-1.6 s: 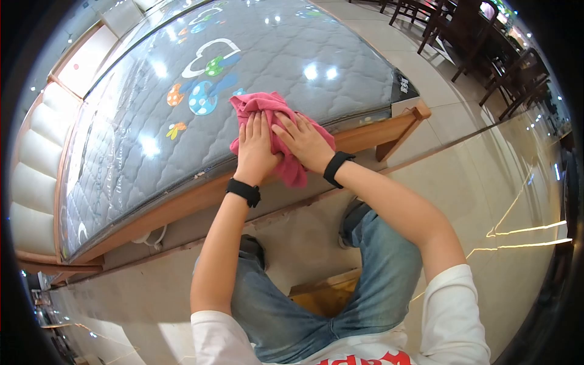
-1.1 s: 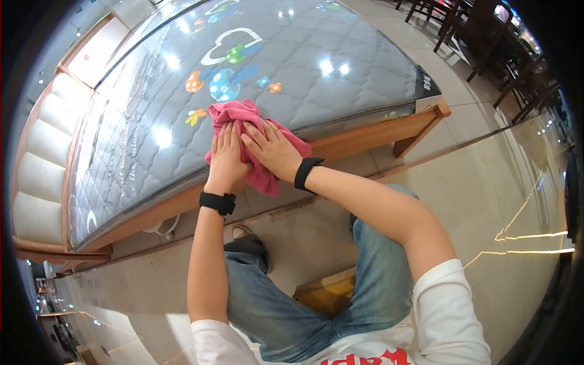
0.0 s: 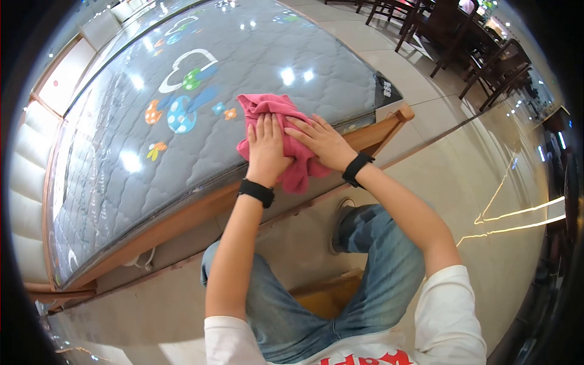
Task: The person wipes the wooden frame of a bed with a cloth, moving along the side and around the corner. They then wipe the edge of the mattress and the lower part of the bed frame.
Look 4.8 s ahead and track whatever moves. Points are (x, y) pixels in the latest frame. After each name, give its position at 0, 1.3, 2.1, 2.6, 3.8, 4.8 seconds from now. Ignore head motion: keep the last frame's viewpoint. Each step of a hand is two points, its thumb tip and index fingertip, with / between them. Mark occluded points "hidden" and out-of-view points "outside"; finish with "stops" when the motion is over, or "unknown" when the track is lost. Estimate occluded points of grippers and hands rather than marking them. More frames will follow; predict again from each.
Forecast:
pink cloth: (284, 137) (253, 153) (248, 154) (234, 166) (219, 174) (251, 158)
left hand: (289, 156)/(275, 114) (254, 173)/(241, 127) (249, 176)/(237, 137) (233, 189)/(224, 154) (222, 192)/(208, 159) (251, 177)/(242, 142)
right hand: (310, 146)/(289, 129) (270, 159)/(250, 130) (266, 160)/(248, 136) (259, 176)/(236, 162) (227, 179)/(212, 159) (268, 167)/(250, 146)

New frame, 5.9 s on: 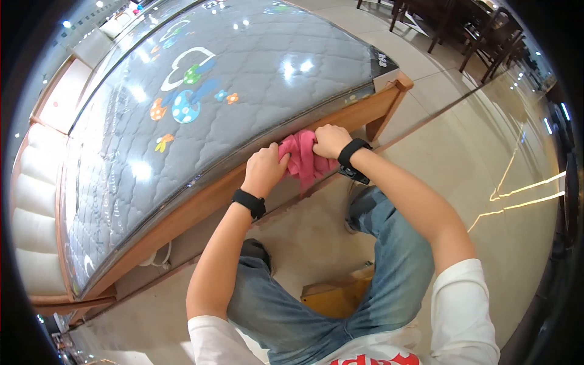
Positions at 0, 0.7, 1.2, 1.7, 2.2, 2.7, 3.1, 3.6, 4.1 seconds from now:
pink cloth: (302, 155) (227, 194) (192, 219) (176, 227) (165, 186) (222, 141) (245, 129) (178, 182) (171, 184)
left hand: (287, 156)/(274, 155) (210, 198)/(199, 205) (196, 233)/(193, 236) (183, 240)/(167, 239) (190, 203)/(158, 187) (239, 164)/(212, 136) (254, 154)/(237, 126) (190, 206)/(167, 181) (186, 201)/(166, 175)
right hand: (317, 145)/(322, 143) (236, 181)/(244, 180) (194, 212)/(201, 209) (179, 222)/(186, 216) (186, 184)/(154, 175) (251, 161)/(222, 130) (267, 138)/(237, 109) (193, 185)/(159, 171) (189, 194)/(156, 179)

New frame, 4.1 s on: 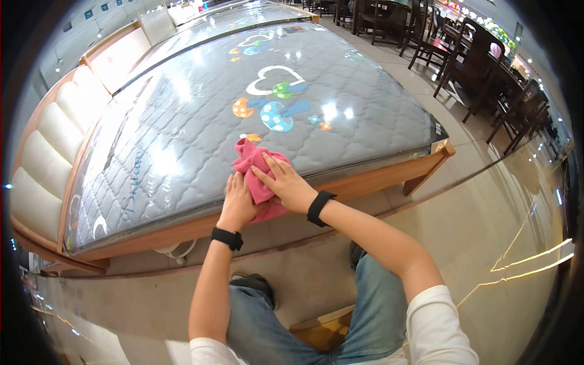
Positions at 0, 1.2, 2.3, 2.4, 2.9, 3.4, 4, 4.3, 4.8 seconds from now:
pink cloth: (259, 179) (264, 175) (314, 159) (304, 163) (255, 180) (275, 170) (334, 156) (308, 163) (268, 174)
left hand: (264, 200)/(254, 170) (273, 201)/(257, 169) (320, 186)/(306, 152) (309, 190)/(295, 157) (257, 207)/(247, 173) (281, 194)/(274, 159) (337, 178)/(328, 147) (314, 188)/(301, 156) (272, 204)/(262, 168)
right hand: (275, 194)/(253, 167) (280, 183)/(262, 155) (330, 171)/(318, 140) (320, 174)/(307, 144) (259, 188)/(246, 162) (284, 184)/(274, 156) (347, 168)/(339, 139) (323, 171)/(309, 145) (281, 185)/(267, 161)

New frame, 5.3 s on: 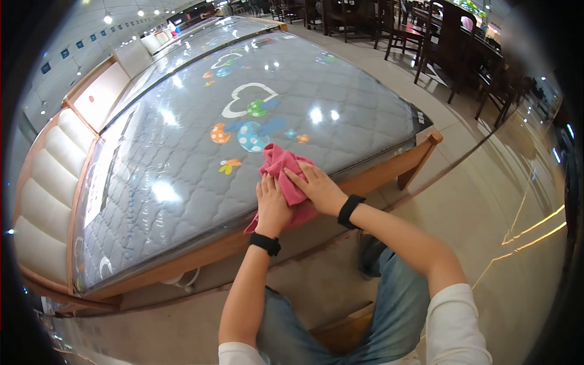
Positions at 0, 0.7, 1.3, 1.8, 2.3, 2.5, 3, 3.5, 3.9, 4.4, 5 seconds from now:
pink cloth: (287, 182) (304, 176) (263, 192) (333, 164) (364, 152) (367, 148) (393, 140) (399, 136) stops
left hand: (293, 199)/(281, 171) (308, 199)/(295, 169) (271, 215)/(261, 181) (333, 181)/(324, 153) (365, 167)/(356, 143) (368, 163)/(361, 139) (392, 153)/(383, 128) (400, 149)/(390, 124) stops
right hand: (305, 190)/(287, 168) (318, 181)/(303, 159) (274, 205)/(260, 181) (344, 178)/(337, 152) (376, 159)/(371, 137) (379, 158)/(376, 133) (408, 153)/(413, 129) (410, 146)/(416, 127) (414, 152)/(419, 130) (418, 145)/(410, 125) (360, 23)/(341, 13)

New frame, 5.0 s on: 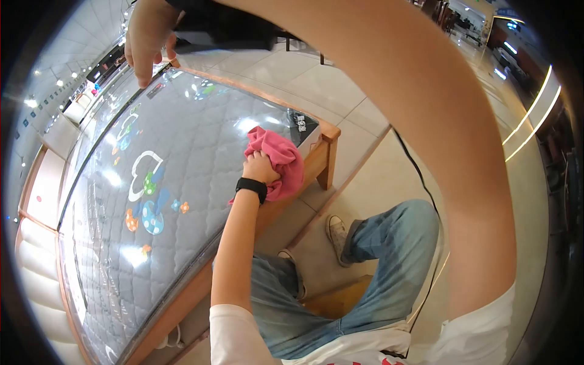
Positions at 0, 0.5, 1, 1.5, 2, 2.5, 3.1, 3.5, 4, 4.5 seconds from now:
pink cloth: (278, 162) (278, 165) (276, 143) (281, 154) (281, 156) (276, 157) (298, 137) (307, 123) (300, 137) (283, 154)
left hand: (277, 177)/(262, 153) (280, 179)/(262, 153) (281, 165)/(269, 145) (286, 172)/(269, 154) (286, 173)/(268, 153) (285, 175)/(269, 149) (304, 152)/(292, 126) (314, 137)/(300, 114) (305, 154)/(291, 127) (282, 181)/(262, 151)
right hand: (128, 120)/(127, 102) (269, 151)/(251, 129) (274, 175)/(252, 154) (236, 245)/(243, 238) (232, 244)/(254, 234) (300, 167)/(279, 146) (317, 145)/(302, 121) (321, 129)/(311, 108) (307, 144)/(302, 122) (279, 167)/(271, 146)

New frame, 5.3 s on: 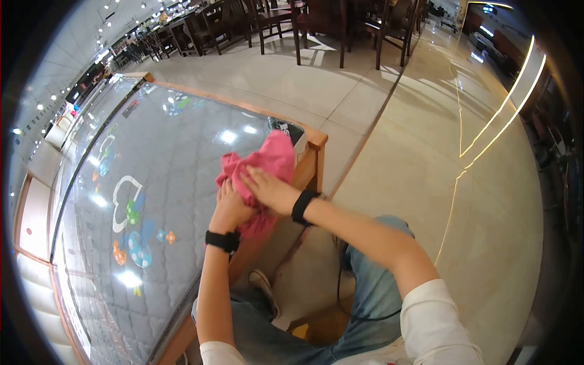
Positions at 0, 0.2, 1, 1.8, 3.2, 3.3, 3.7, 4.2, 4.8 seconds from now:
pink cloth: (258, 177) (275, 166) (303, 135) (320, 144) (315, 172) (315, 174) (294, 198) (252, 239) (183, 330)
left hand: (258, 209)/(240, 177) (277, 186)/(257, 158) (310, 144)/(311, 122) (330, 149)/(332, 137) (313, 186)/(319, 172) (315, 187)/(320, 173) (291, 213)/(297, 198) (260, 254)/(263, 236) (196, 335)/(186, 321)
right hand: (261, 199)/(242, 173) (285, 183)/(271, 155) (314, 158)/(323, 129) (325, 154)/(329, 141) (312, 193)/(319, 182) (310, 193)/(319, 183) (288, 224)/(290, 199) (259, 265)/(259, 260) (201, 342)/(199, 333)

